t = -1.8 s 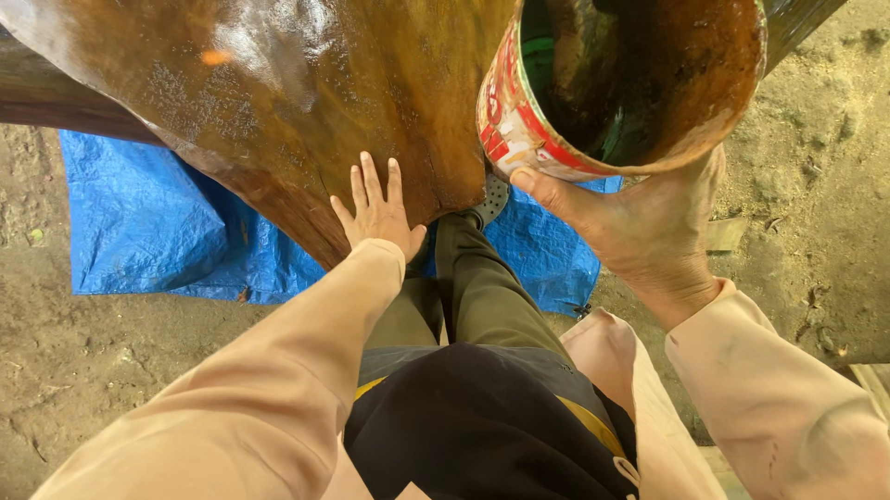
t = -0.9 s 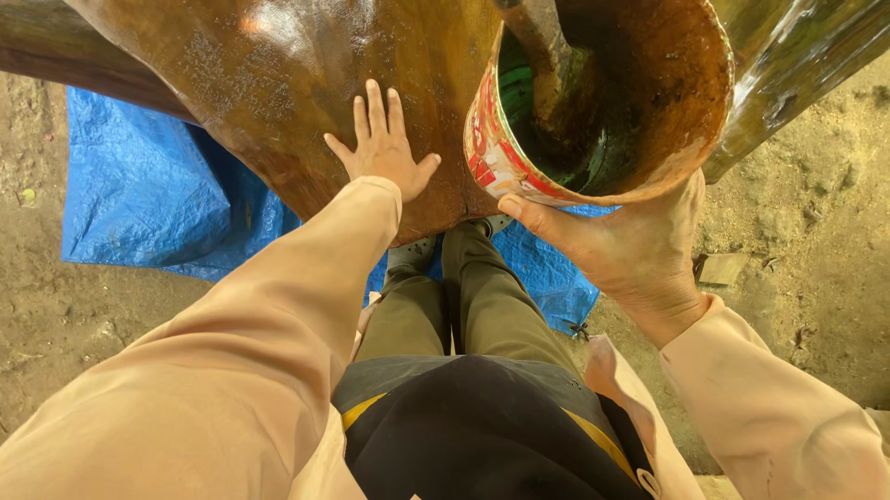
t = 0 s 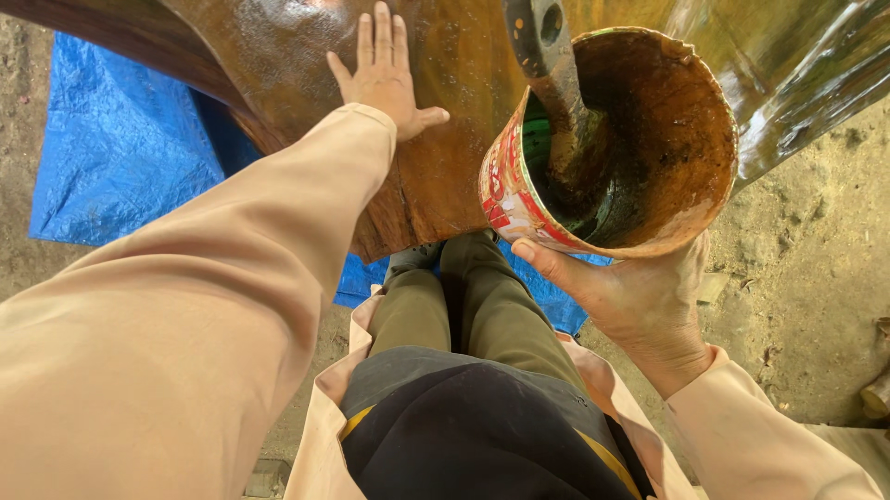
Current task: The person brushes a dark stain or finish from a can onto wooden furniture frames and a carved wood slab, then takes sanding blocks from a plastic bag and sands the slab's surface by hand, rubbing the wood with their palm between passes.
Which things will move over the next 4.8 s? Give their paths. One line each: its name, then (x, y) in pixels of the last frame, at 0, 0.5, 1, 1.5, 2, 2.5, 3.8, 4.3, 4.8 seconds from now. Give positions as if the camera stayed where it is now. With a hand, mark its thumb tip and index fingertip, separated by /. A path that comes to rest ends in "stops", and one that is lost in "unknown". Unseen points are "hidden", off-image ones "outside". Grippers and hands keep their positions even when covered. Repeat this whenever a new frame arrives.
red and white stain can with brush: (609, 146) (601, 165) (720, 276) outside outside outside outside outside outside
left hand: (443, 117)/(392, 14) (451, 255)/(438, 154) (417, 347)/(406, 314) (429, 283)/(417, 267) (442, 329)/(451, 307) (549, 375)/(534, 361) outside outside outside
right hand: (520, 252)/(549, 196) (485, 271)/(520, 207) (558, 361)/(654, 274) outside outside outside outside outside outside

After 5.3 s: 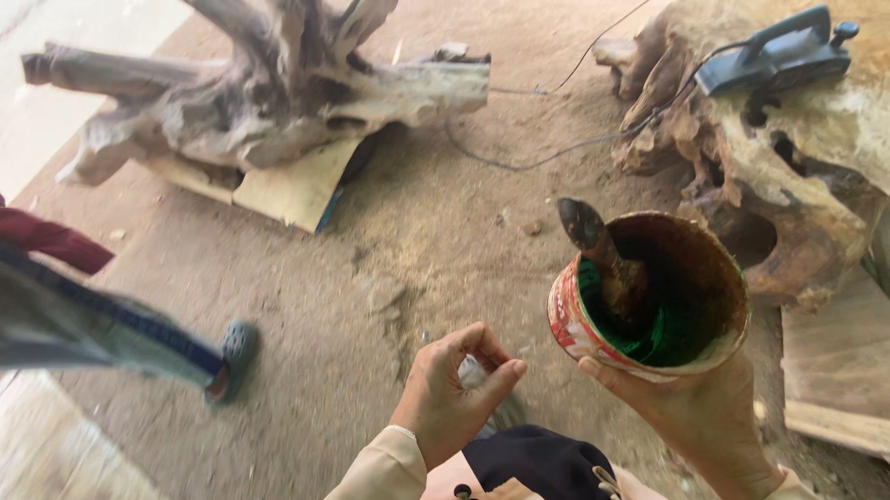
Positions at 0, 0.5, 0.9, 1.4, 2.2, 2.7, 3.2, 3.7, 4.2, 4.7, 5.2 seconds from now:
red and white stain can with brush: (649, 297) (586, 85) (554, 1) outside outside outside outside outside outside outside outside
left hand: (517, 365)/(500, 371) (461, 130)/(435, 130) (485, 54)/(472, 55) outside/(499, 5) outside outside outside outside outside outside outside
right hand: (587, 364)/(633, 291) (527, 144)/(566, 94) (522, 36)/outside outside outside outside outside outside outside outside outside

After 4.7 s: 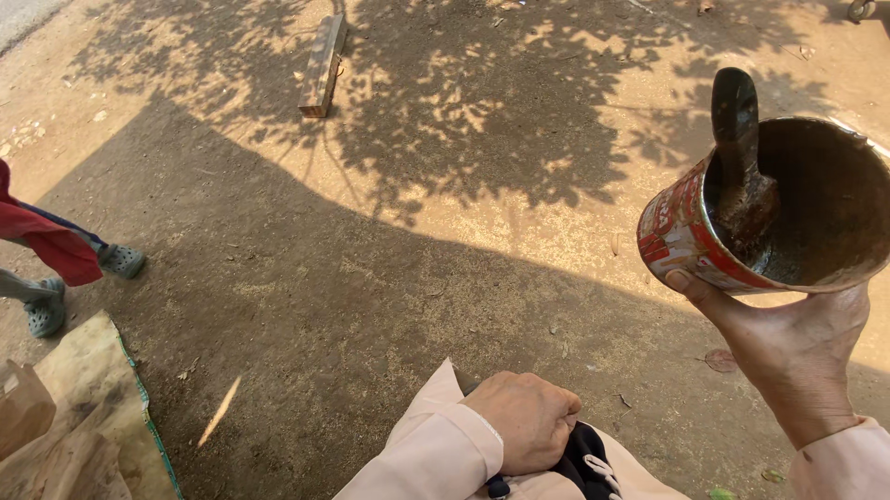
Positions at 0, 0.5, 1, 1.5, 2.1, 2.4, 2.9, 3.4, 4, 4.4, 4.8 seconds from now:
red and white stain can with brush: (765, 211) outside outside outside outside hidden hidden hidden hidden hidden hidden
left hand: (561, 422)/(566, 425) (693, 282)/(683, 294) (813, 195)/(816, 199) outside outside unknown
right hand: (666, 281)/(737, 232) (882, 242)/outside outside outside outside unknown

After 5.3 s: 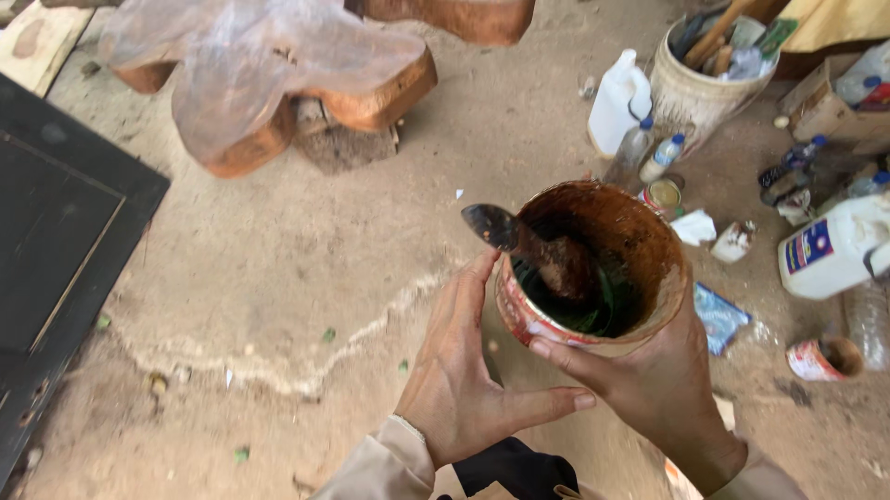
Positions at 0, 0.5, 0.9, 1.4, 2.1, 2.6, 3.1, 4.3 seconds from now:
red and white stain can with brush: (592, 268) outside outside outside outside outside outside outside
left hand: (585, 401)/(488, 239) (482, 52)/(469, 5) outside outside outside outside outside outside
right hand: (539, 339)/(621, 236) (535, 26)/outside outside outside outside outside outside outside

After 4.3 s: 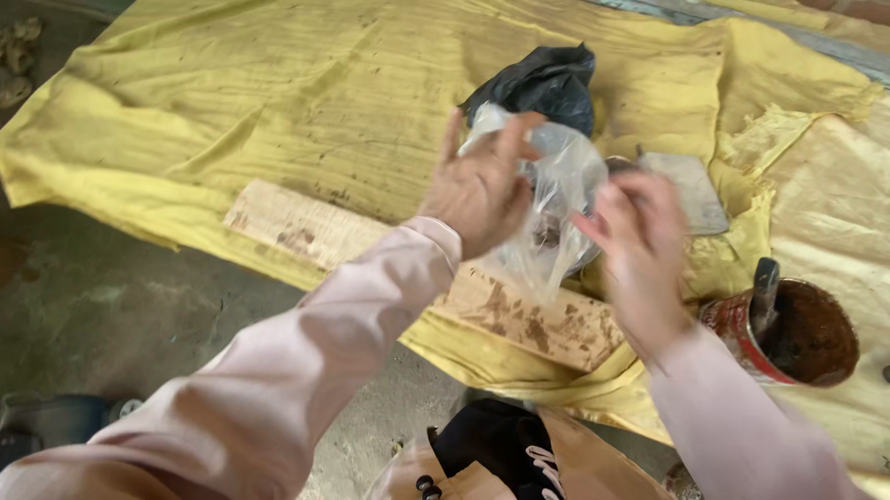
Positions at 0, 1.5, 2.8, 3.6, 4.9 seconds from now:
clear plastic bag of sandpaper: (542, 201) (561, 244) (561, 229) (565, 229) (577, 251)
folded grey-brown sandpaper piece: hidden (555, 221) (551, 88) (530, 78) (533, 140)
left hand: (517, 179)/(535, 117) (528, 200)/(538, 193) (547, 104)/(540, 99) (527, 98)/(519, 86) (528, 160)/(532, 132)
right hand: (605, 204)/(607, 201) (555, 209)/(559, 205) (528, 233)/(528, 222) (507, 206)/(526, 200) (538, 235)/(551, 230)

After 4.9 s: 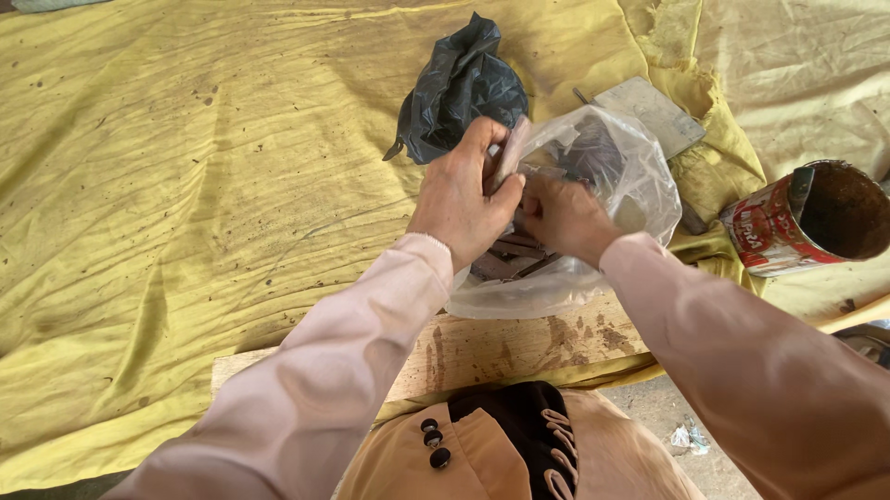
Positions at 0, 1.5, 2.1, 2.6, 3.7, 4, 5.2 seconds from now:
clear plastic bag of sandpaper: (570, 215) (568, 221) (554, 219) (554, 233) hidden hidden hidden
folded grey-brown sandpaper piece: (509, 153) (499, 200) (498, 186) (638, 225) outside outside outside
left hand: (517, 176)/(503, 145) (509, 208)/(496, 207) (514, 203)/(489, 163) (633, 208)/(607, 195) outside outside unknown
right hand: (528, 222)/(537, 210) (553, 223)/(545, 222) (531, 186)/(543, 179) (647, 234)/(626, 205) outside outside outside

